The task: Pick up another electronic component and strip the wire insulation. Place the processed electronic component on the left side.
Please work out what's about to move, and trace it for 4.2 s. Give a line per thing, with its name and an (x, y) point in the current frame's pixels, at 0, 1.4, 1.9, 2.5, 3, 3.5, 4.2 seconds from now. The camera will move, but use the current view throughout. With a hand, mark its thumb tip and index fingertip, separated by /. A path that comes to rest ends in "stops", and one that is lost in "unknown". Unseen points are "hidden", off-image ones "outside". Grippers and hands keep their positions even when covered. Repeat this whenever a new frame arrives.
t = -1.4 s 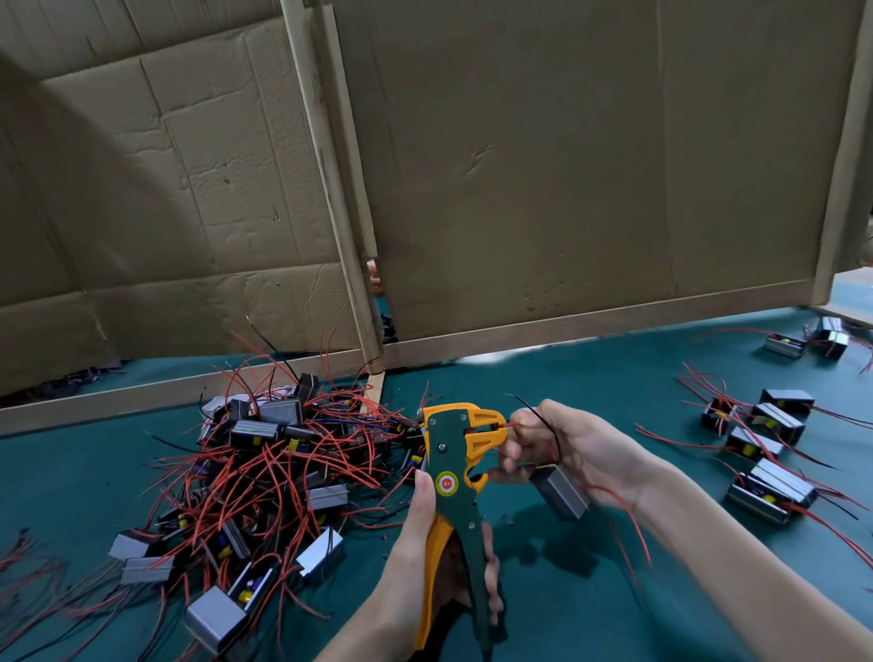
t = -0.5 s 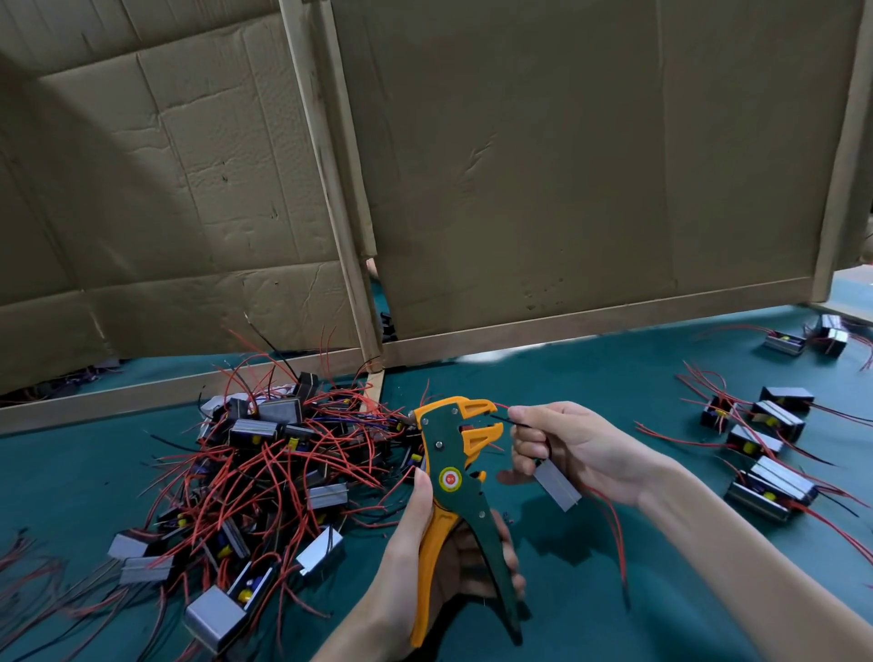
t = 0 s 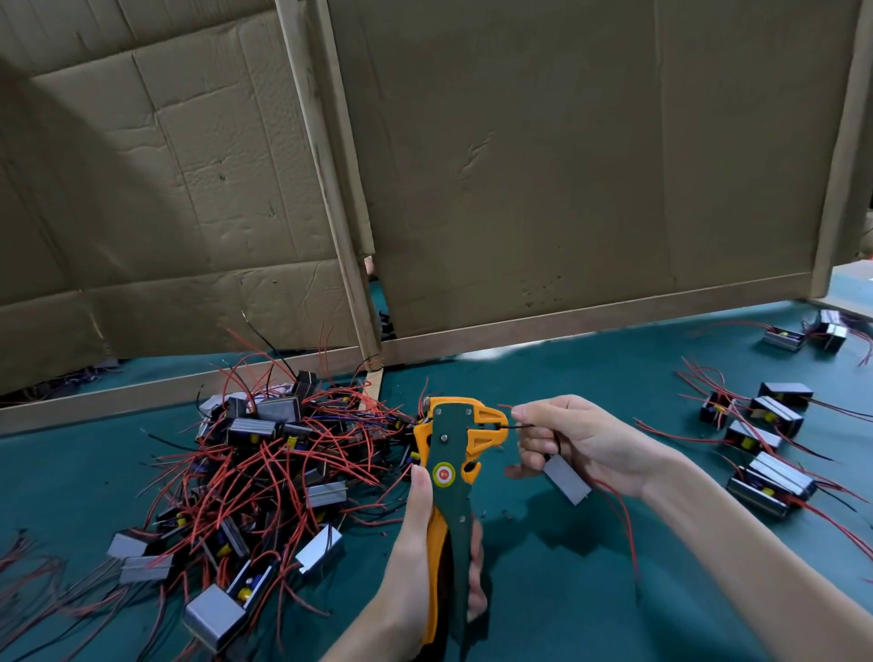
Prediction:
green and orange wire stripper: (443, 475) (413, 444) stops
small gray wired component: (567, 479) (465, 407) stops
small gray wired component: (775, 416) hidden (787, 365) (559, 454) (527, 458) (534, 480) (528, 481)
left hand: (425, 463)/(478, 557) (421, 465)/(477, 460) (412, 465)/(475, 473) (414, 465)/(478, 473) (412, 463)/(480, 474) (411, 463)/(478, 473) (411, 463)/(476, 466)
right hand: (505, 412)/(545, 431) (727, 407)/(757, 409) (787, 378)/(806, 359) (554, 447)/(562, 448) (547, 469)/(536, 462) (514, 459)/(521, 445) (511, 445)/(508, 448)

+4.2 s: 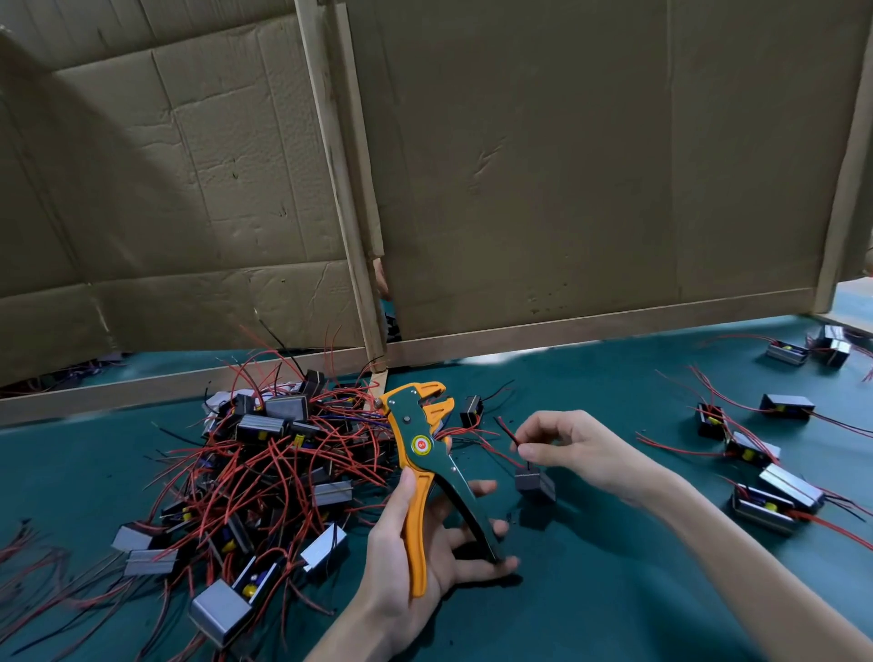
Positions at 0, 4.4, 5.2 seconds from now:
green and orange wire stripper: (421, 445) (457, 471) (453, 470)
small gray wired component: (535, 486) hidden (430, 389)
small gray wired component: (711, 420) (711, 420) (580, 394)
left hand: (420, 464)/(484, 470) (449, 473)/(506, 509) (460, 485)/(514, 518)
right hand: (518, 450)/(515, 452) (541, 448)/(492, 397) (592, 410)/(582, 385)

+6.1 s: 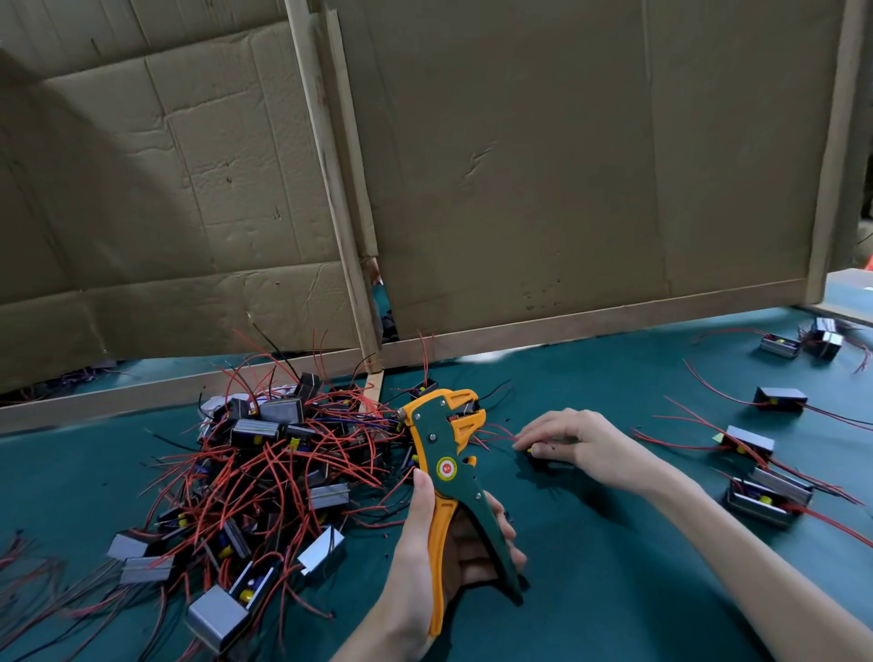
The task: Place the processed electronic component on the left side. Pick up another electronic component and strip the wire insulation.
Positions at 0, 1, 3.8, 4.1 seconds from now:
left hand: (449, 482)/(502, 510) (444, 484)/(506, 515) (435, 472)/(512, 541) (413, 468)/(481, 557)
right hand: (530, 451)/(515, 451) (499, 467)/(499, 472) (516, 399)/(525, 421) (512, 398)/(524, 423)

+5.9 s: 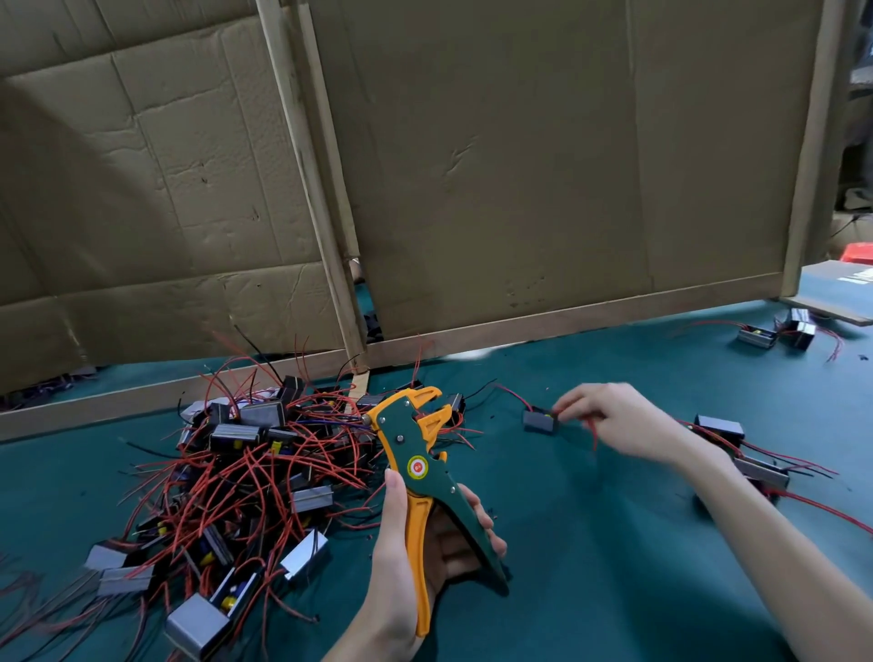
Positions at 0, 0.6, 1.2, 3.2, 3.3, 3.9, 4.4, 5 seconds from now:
green and orange wire stripper: hidden (420, 465) (419, 465) (440, 480) (434, 473) (439, 475) (428, 471) (427, 471)
small gray wired component: hidden (526, 418) hidden (557, 479) (549, 483) (542, 465) (535, 470) (439, 375)

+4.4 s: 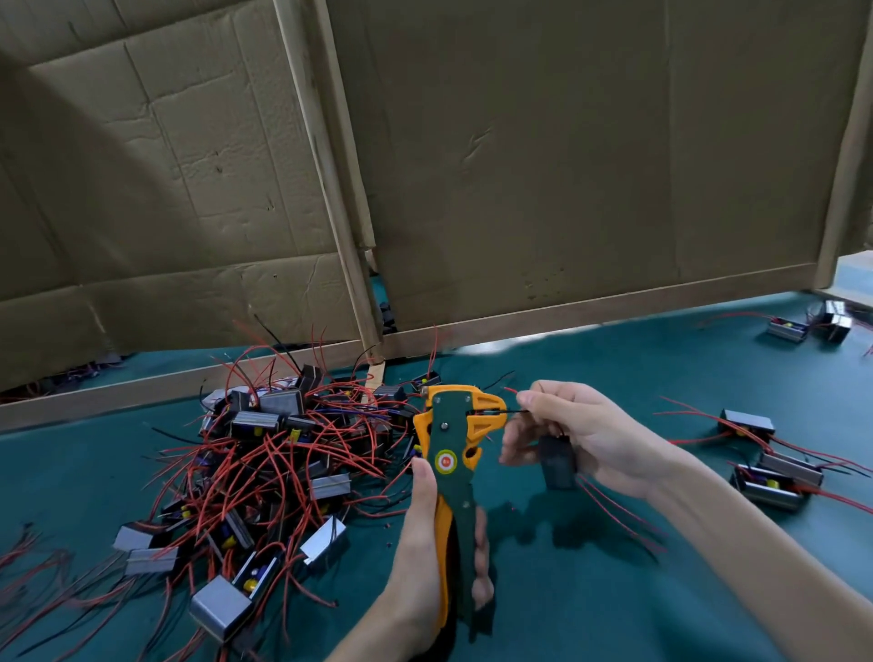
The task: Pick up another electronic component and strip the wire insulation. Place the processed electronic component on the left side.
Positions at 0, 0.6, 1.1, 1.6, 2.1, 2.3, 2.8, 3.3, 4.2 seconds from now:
small gray wired component: (557, 461) (457, 364) (416, 382) stops
small gray wired component: (746, 426) (746, 426) (666, 420) (610, 415) (574, 420) (573, 426) (568, 448) (562, 473) (570, 453)
left hand: (421, 460)/(485, 550) (443, 474)/(503, 496) (445, 467)/(506, 497) (451, 465)/(506, 495) (445, 466)/(507, 500) (438, 470)/(508, 499) (418, 454)/(507, 504) (430, 457)/(519, 520) (417, 454)/(510, 515)
right hand: (516, 395)/(537, 418) (506, 428)/(483, 377) (717, 396)/(708, 379) (639, 421)/(593, 423) (576, 407)/(554, 382) (545, 410)/(540, 397) (524, 399)/(538, 424) (525, 400)/(545, 431) (530, 380)/(548, 401)

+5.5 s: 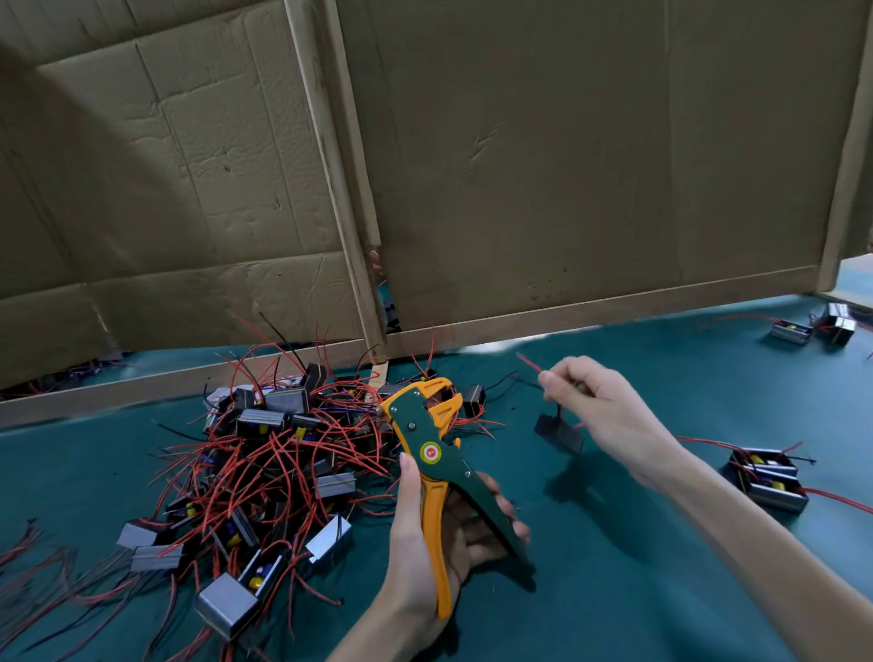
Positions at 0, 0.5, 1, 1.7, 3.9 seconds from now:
green and orange wire stripper: (431, 452) (440, 454) (440, 453) (440, 453) (469, 475)
small gray wired component: (559, 433) (448, 366) stops
small gray wired component: (765, 463) (765, 463) (666, 439) (578, 418) (588, 439)
left hand: (415, 452)/(504, 498) (423, 449)/(510, 500) (421, 449)/(510, 498) (423, 452)/(510, 501) (471, 414)/(502, 506)
right hand: (539, 373)/(550, 401) (628, 418)/(622, 388) (638, 421)/(617, 425) (569, 424)/(560, 402) (559, 438)/(537, 459)

